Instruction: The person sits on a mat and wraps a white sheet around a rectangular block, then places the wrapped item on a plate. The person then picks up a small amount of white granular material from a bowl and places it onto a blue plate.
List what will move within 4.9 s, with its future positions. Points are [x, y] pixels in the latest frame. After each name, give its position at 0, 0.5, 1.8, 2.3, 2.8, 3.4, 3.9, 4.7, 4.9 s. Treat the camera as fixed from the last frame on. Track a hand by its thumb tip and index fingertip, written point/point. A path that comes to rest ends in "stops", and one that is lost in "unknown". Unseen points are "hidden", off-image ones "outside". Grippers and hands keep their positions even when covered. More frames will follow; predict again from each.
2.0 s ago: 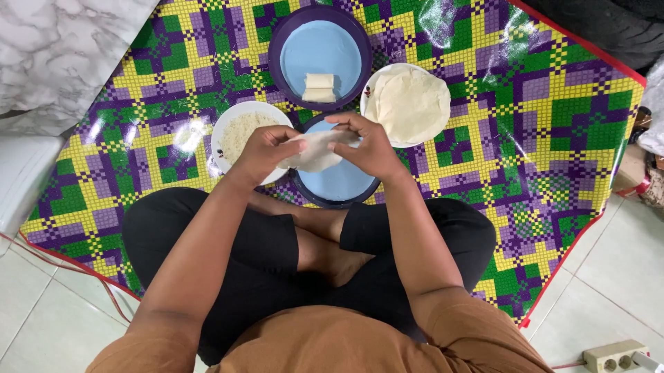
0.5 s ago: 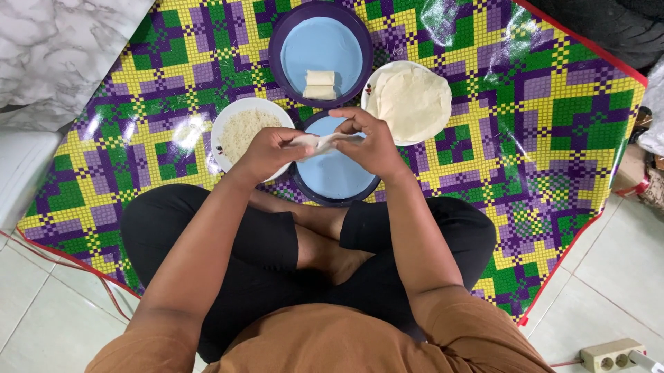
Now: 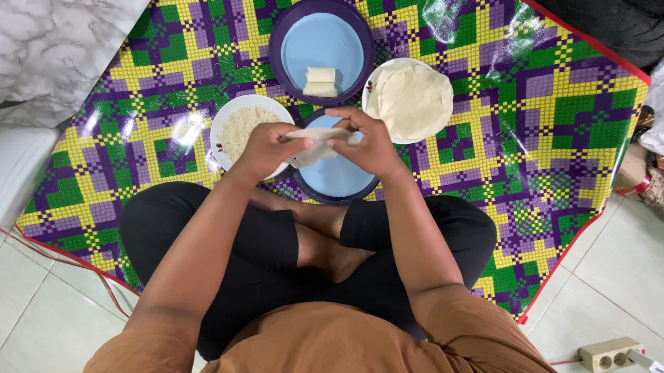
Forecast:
thin white wrapper sheet: [315, 145] [319, 142] [317, 135] [315, 138] [325, 136] [328, 135] [330, 135] [332, 139] [341, 145]
left hand: [307, 143]/[308, 139] [309, 143]/[311, 139] [305, 129]/[310, 115] [315, 126]/[312, 111] [313, 126]/[312, 131] [316, 128]/[318, 120] [306, 123]/[316, 124] [318, 131]/[319, 114] [320, 138]/[322, 123]
right hand: [331, 143]/[327, 112] [331, 143]/[327, 117] [335, 127]/[330, 128] [329, 128]/[327, 129] [333, 127]/[328, 119] [343, 125]/[334, 120] [333, 132]/[341, 102] [341, 130]/[338, 126] [338, 135]/[337, 133]

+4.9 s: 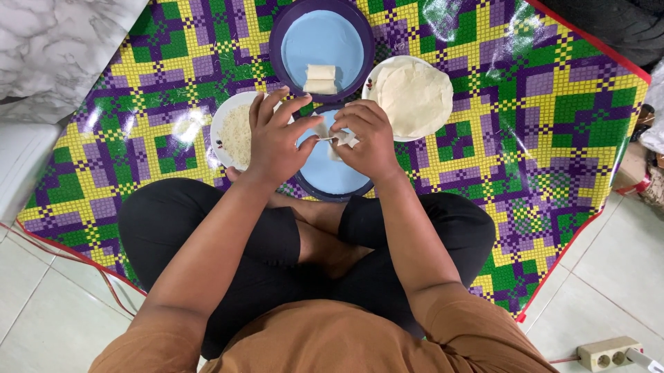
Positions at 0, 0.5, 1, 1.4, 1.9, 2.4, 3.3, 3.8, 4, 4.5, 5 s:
thin white wrapper sheet: [338, 141] [328, 133] [315, 132] [319, 130] [322, 135] [318, 127] [321, 130] [319, 148] [324, 163] stops
left hand: [317, 135]/[319, 120] [317, 128]/[316, 129] [312, 123]/[308, 124] [312, 127]/[309, 124] [318, 133]/[316, 132] [309, 126]/[309, 121] [314, 128]/[312, 128] [311, 122]/[311, 124] [316, 129]/[316, 124] [308, 148]/[298, 124] [311, 151]/[303, 130]
right hand: [335, 132]/[334, 129] [339, 130]/[330, 116] [339, 121]/[337, 121] [334, 125]/[333, 127] [328, 133]/[324, 132] [337, 128]/[335, 129] [335, 124]/[330, 127] [328, 129]/[328, 129] [329, 128]/[331, 127] [343, 144]/[343, 121] [331, 147]/[333, 124]

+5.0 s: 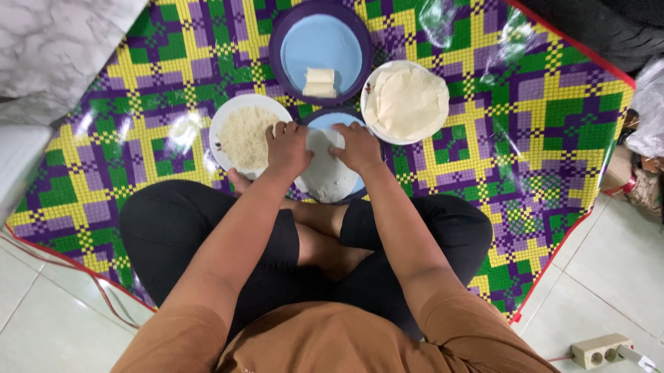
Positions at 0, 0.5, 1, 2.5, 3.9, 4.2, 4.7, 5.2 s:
thin white wrapper sheet: [326, 166] [329, 171] [321, 181] [335, 184] [334, 189] [320, 198] [327, 189] [320, 180]
left hand: [311, 153]/[303, 133] [319, 148]/[318, 137] [310, 183]/[317, 176] [324, 190]/[327, 173] [314, 187]/[312, 169] [304, 185]/[309, 175] [318, 178]/[322, 169] [310, 178]/[313, 172]
right hand: [332, 150]/[333, 127] [330, 151]/[331, 124] [330, 180]/[329, 186] [363, 187]/[359, 185] [331, 182]/[333, 176] [330, 186]/[332, 179] [344, 194]/[348, 188] [333, 182]/[340, 174]

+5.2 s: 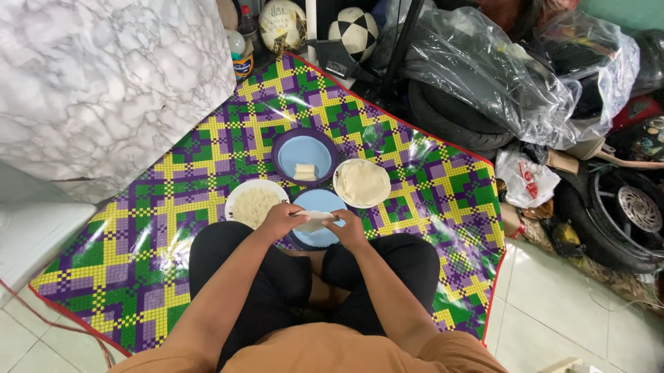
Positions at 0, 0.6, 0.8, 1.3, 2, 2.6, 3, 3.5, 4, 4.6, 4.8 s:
thin white wrapper sheet: [314, 221] [305, 220] [316, 205] [320, 200] [318, 203] [318, 201] [320, 208] [320, 203] [322, 212] [322, 220] [314, 217]
left hand: [309, 217]/[310, 215] [301, 209]/[305, 207] [311, 199]/[316, 197] [311, 195]/[315, 193] [312, 204]/[314, 199] [312, 201]/[313, 196] [311, 204]/[312, 199] [311, 201]/[312, 197] [310, 201]/[310, 202] [316, 212]/[313, 210] [313, 207]/[311, 207]
right hand: [323, 223]/[327, 218] [333, 218]/[334, 204] [333, 205]/[347, 178] [327, 202]/[326, 193] [325, 201]/[324, 201] [325, 198]/[324, 198] [327, 200]/[326, 198] [325, 202]/[325, 200] [326, 204]/[328, 199] [324, 206]/[325, 207] [323, 211]/[322, 199]

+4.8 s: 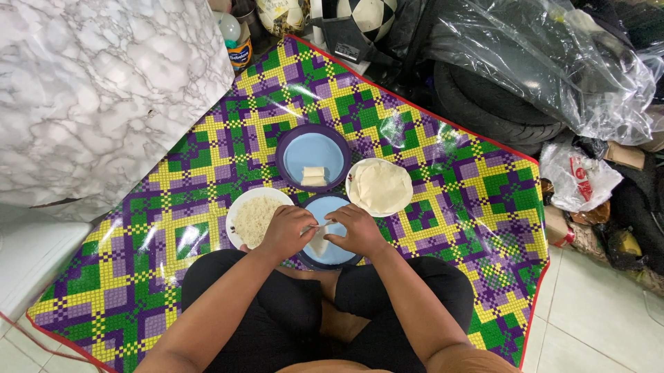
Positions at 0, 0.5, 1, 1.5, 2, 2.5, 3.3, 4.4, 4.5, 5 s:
thin white wrapper sheet: [317, 239] [323, 233] [325, 233] [321, 230] stops
right hand: [328, 234]/[326, 220] [332, 229]/[332, 226] stops

